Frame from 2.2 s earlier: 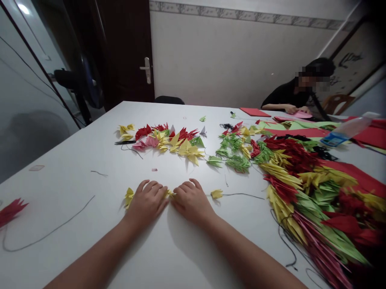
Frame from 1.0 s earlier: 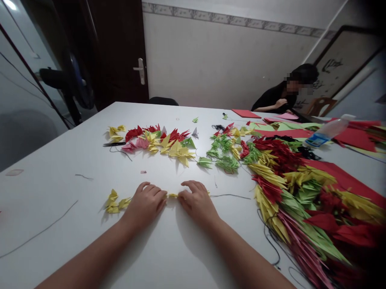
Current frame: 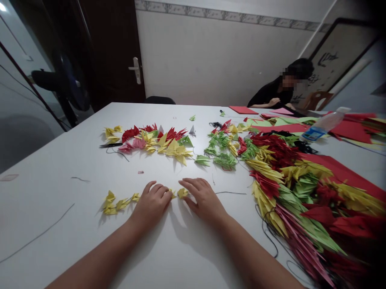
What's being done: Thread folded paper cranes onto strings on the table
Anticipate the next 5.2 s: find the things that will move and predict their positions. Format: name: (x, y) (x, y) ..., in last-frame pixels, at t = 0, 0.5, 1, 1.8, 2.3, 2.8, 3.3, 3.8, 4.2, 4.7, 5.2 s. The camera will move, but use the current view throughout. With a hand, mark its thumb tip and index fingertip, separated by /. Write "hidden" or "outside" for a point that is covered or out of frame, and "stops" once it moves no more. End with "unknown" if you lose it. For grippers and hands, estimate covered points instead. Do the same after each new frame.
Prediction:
string of yellow paper cranes: (171, 193) (170, 195) (173, 197) (171, 197) (158, 197) (159, 198) (161, 198) (147, 203) (153, 200) stops
yellow paper crane: (110, 197) (110, 197) (110, 197) (110, 197) (110, 197) (111, 195) (109, 186) (190, 195) (199, 193) (201, 191) (203, 195)
left hand: (169, 195)/(171, 196) (167, 194)/(170, 196) (172, 199)/(173, 193) (171, 201)/(177, 190) (106, 215)/(102, 197) (108, 197)/(108, 188) (109, 186)/(107, 190) (187, 189)/(182, 193) (195, 190)/(192, 188) (202, 198)/(198, 190) (201, 202)/(201, 196)
right hand: (185, 196)/(180, 187) (187, 190)/(185, 191) (200, 197)/(196, 193) (211, 196)/(210, 191) (216, 185)/(215, 187) (215, 183)/(214, 184) (216, 181)/(214, 180) (208, 185)/(203, 183) (203, 192)/(204, 192) (205, 197)/(207, 195) (207, 195)/(207, 194)

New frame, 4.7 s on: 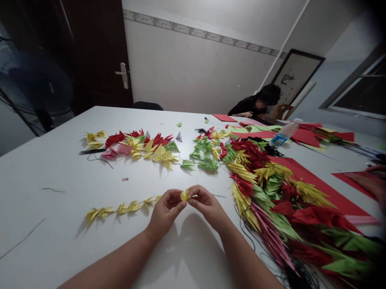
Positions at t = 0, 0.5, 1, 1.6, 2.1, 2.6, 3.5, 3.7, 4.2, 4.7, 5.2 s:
string of yellow paper cranes: (136, 206) (136, 206) (144, 203) (141, 205) stops
thin metal needle: (197, 179) (197, 179) (197, 179) (197, 179) (197, 179) (197, 179) (197, 179) (197, 179) (197, 179) (198, 189) (199, 196)
left hand: (185, 202)/(183, 194) (185, 205)/(185, 200) (187, 205)/(186, 204) (184, 201)/(182, 198) (187, 206)/(185, 203) (185, 201)/(182, 199) (183, 200)/(181, 196) (184, 200)/(183, 197) (182, 198)/(181, 196) (185, 200)/(182, 199) (185, 200)/(183, 200)
right hand: (188, 200)/(190, 199) (190, 198)/(191, 197) (210, 190)/(207, 192) (188, 215)/(188, 213) (193, 205)/(194, 204) (209, 197)/(203, 194) (192, 200)/(194, 199) (192, 196)/(194, 197) (195, 195)/(196, 197) (200, 186)/(197, 187) (205, 195)/(201, 197)

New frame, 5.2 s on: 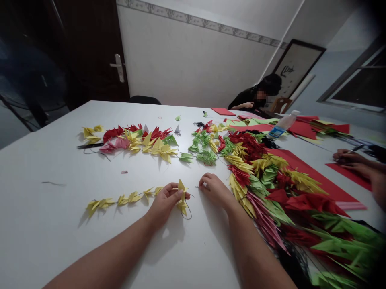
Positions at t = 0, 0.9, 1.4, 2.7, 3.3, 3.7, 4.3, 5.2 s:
thin metal needle: (197, 187) (198, 192) (199, 196) (196, 196) (196, 198) (196, 199) (196, 200) (193, 196)
left hand: (183, 189)/(182, 190) (182, 188)/(180, 188) (184, 189)/(180, 188) (185, 189)/(180, 188) (185, 192)/(182, 191) (188, 195)/(184, 194) (188, 196)/(185, 195) (184, 192)/(182, 190)
right hand: (203, 186)/(199, 187) (206, 192)/(200, 195) (209, 197)/(203, 199) (204, 195)/(198, 198) (205, 199)/(197, 201) (204, 199)/(198, 201) (199, 202)/(198, 202) (195, 194)/(195, 194)

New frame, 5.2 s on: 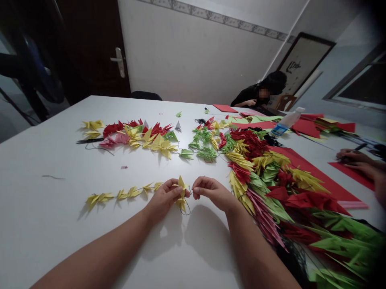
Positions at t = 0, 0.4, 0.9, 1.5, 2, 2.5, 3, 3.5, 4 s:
right hand: (194, 189)/(194, 190) (196, 187)/(196, 187) (196, 182)/(199, 185) (194, 189)/(197, 189) (192, 185)/(194, 188) (192, 184)/(194, 187) (190, 184)/(193, 187) stops

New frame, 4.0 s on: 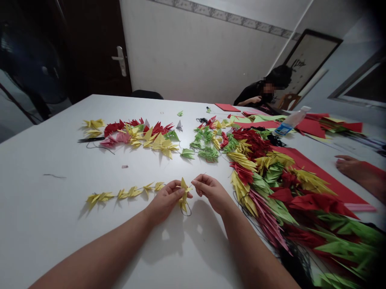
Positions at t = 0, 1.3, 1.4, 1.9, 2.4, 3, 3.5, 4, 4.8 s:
thin metal needle: (192, 185) (198, 173) (197, 174) (197, 174) (195, 176) (192, 178) (192, 179) (191, 178) (189, 179)

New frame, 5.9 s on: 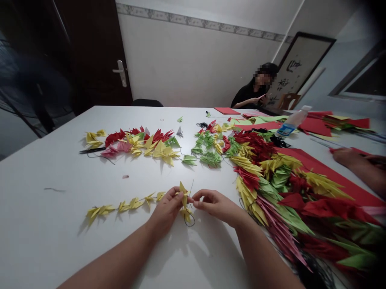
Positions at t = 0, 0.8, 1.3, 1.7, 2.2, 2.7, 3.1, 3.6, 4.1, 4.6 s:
yellow paper crane: (183, 192) (179, 188) (184, 190) (187, 193) (184, 190) (186, 192) (186, 192) (173, 185) (177, 187) (177, 188)
thin metal needle: (191, 189) (186, 199) (191, 193) (193, 192) (198, 183) (200, 183) (201, 181) (184, 196) hidden hidden
left hand: (185, 193)/(185, 195) (181, 186)/(181, 188) (186, 189)/(185, 192) (189, 192)/(190, 194) (184, 188)/(185, 189) (186, 190)/(188, 193) (186, 190)/(187, 193) (175, 186)/(175, 187) stops
right hand: (192, 203)/(192, 203) (191, 212)/(190, 217) (192, 189)/(190, 202) (191, 188)/(191, 197) (196, 184)/(194, 188) (200, 182)/(198, 187) (201, 181)/(199, 186) (185, 198)/(185, 207) (181, 196)/(182, 205) (180, 198)/(182, 207)

